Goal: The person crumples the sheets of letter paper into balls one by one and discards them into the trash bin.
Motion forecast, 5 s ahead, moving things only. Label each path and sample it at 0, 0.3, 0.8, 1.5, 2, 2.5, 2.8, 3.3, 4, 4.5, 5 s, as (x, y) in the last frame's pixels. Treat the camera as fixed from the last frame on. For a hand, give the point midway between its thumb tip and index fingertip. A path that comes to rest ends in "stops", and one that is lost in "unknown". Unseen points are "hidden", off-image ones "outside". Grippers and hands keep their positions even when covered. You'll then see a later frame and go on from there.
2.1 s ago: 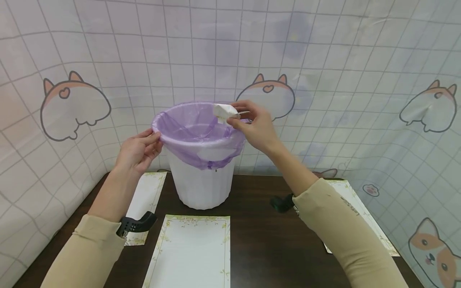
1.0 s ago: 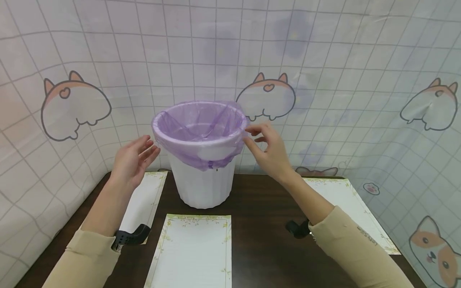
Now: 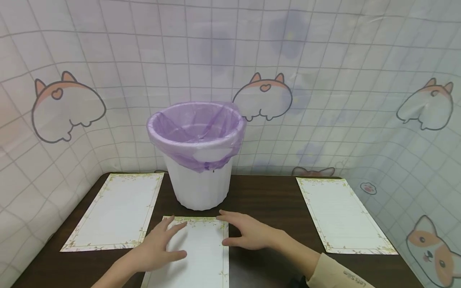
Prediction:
floral-bordered letter paper: (189, 255) (190, 256) (201, 258) (227, 256) (238, 252) (240, 248) (239, 248) (242, 247) (242, 249) (240, 248) (241, 252)
left hand: (188, 234) (187, 257) (197, 263) (212, 272) (223, 278) (226, 273) (225, 265) (225, 259) (211, 253) (207, 250) (206, 243)
right hand: (219, 225) (210, 240) (214, 252) (240, 250) (251, 246) (259, 240) (261, 237) (266, 226) (262, 217) (267, 212) (269, 224)

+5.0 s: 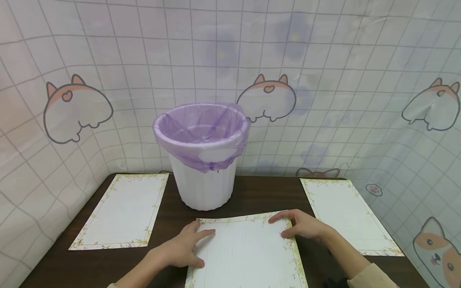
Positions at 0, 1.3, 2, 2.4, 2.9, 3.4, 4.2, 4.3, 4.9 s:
floral-bordered letter paper: (246, 252) (241, 244) (239, 243) (238, 246) (237, 245) (240, 247) (244, 243) (243, 242) (238, 240)
left hand: (211, 243) (199, 229) (204, 230) (210, 231) (208, 222) (219, 230) (232, 227) (232, 225) (228, 220)
right hand: (273, 225) (284, 209) (270, 215) (255, 221) (252, 225) (247, 226) (244, 223) (244, 220) (245, 217)

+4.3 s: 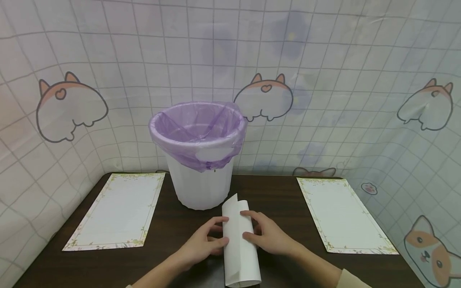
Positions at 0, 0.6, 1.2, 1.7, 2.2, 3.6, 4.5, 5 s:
floral-bordered letter paper: (240, 242) (235, 239) (232, 238) (230, 239) (233, 235) (234, 215) (226, 213) (225, 214)
left hand: (229, 224) (225, 219) (223, 220) (225, 223) (229, 222) (229, 215) (220, 207) (221, 209)
right hand: (240, 220) (241, 217) (244, 230) (240, 237) (239, 234) (248, 222) (235, 221) (231, 216)

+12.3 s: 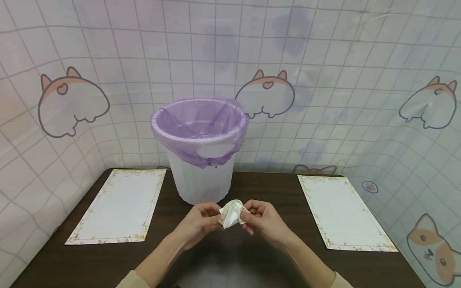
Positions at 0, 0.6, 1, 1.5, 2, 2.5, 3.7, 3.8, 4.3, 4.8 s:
left hand: (224, 213) (229, 212) (232, 211) (235, 214) (234, 217) (232, 215) (228, 207) (229, 208) stops
right hand: (239, 213) (236, 214) (236, 213) (238, 214) (235, 219) (231, 216) (232, 207) stops

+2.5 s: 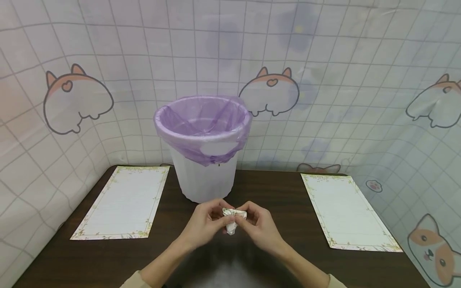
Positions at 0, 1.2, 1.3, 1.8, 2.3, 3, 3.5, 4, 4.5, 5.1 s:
floral-bordered letter paper: (233, 218) (237, 208) (237, 209) (235, 212) (237, 210) (235, 212) (235, 214) (236, 211) (238, 209) (243, 200)
left hand: (235, 213) (231, 205) (232, 206) (235, 210) (235, 208) (233, 215) (233, 210) (234, 209) (236, 207) (217, 188)
right hand: (234, 214) (235, 206) (234, 206) (232, 209) (234, 207) (235, 209) (236, 207) (236, 208) (238, 207) (244, 199)

